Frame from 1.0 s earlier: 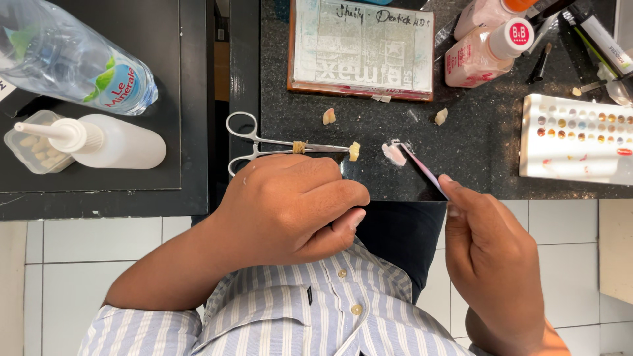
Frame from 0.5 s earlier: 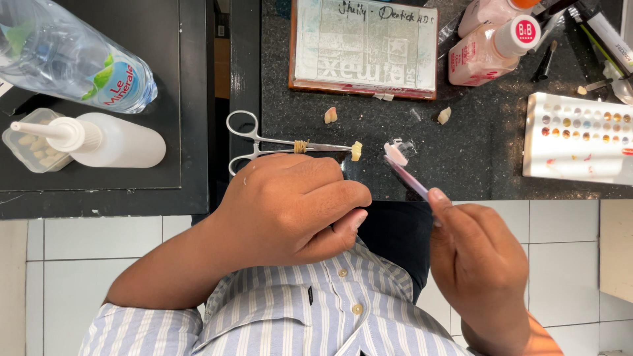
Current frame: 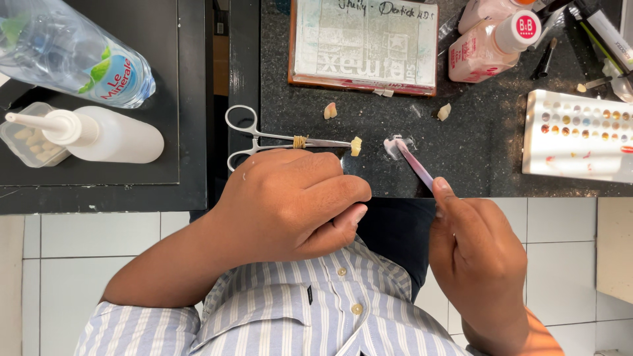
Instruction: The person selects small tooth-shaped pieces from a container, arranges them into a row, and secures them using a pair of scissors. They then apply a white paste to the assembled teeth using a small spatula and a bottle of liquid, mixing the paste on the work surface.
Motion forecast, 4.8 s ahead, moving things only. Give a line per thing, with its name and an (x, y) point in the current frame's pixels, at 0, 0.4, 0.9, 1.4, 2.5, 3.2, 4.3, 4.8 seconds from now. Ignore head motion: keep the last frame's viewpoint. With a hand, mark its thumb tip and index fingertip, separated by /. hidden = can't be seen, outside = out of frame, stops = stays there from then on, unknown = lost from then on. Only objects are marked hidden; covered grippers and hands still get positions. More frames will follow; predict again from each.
purple spatula with pink tip: (417, 166) (421, 170) (423, 166) (410, 177) (405, 169) (424, 166) (468, 159) (422, 122)
scissor-like metal forceps clamping a row of teeth: (295, 142) (295, 142) (295, 142) (295, 142) (295, 142) (295, 142) (295, 142) (337, 134)
left hand: (358, 209)/(356, 200) (357, 209)/(354, 201) (359, 209)/(354, 203) (359, 209)/(354, 202) (359, 209)/(353, 201) (358, 209)/(353, 202) (340, 169)/(351, 157) (329, 136)/(329, 132)
right hand: (442, 208)/(439, 184) (446, 207)/(442, 182) (447, 205)/(442, 178) (436, 211)/(436, 186) (426, 211)/(423, 180) (446, 204)/(444, 181) (487, 182)/(487, 160) (443, 136)/(446, 116)

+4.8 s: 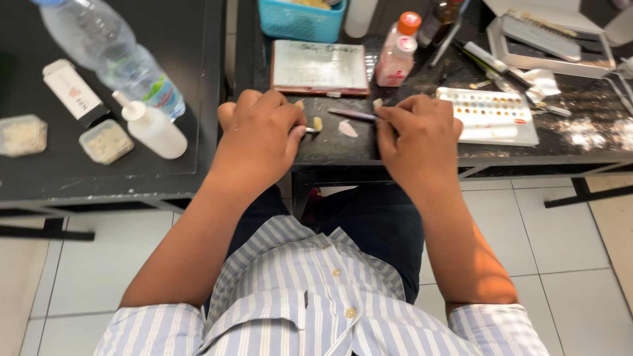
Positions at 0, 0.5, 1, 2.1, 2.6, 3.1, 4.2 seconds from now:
purple spatula with pink tip: (364, 116) (374, 124) stops
scissor-like metal forceps clamping a row of teeth: (308, 129) (299, 140) (262, 136) (297, 112) (299, 104) (293, 114) (287, 122)
slim black brush pen: (490, 79) (490, 79) (490, 79) (492, 81) (484, 83) (554, 48) (334, 147)
left hand: (302, 131)/(302, 128) (294, 134)/(296, 133) (275, 125)/(272, 124) (293, 112)/(299, 105) (297, 109)/(306, 102) (309, 122)/(301, 136) (332, 140)/(332, 130)
right hand: (381, 124)/(379, 110) (501, 203)/(509, 187) outside (510, 84)/(508, 81) (494, 93)/(504, 90) (547, 68)/(551, 69) (338, 152)/(334, 164)

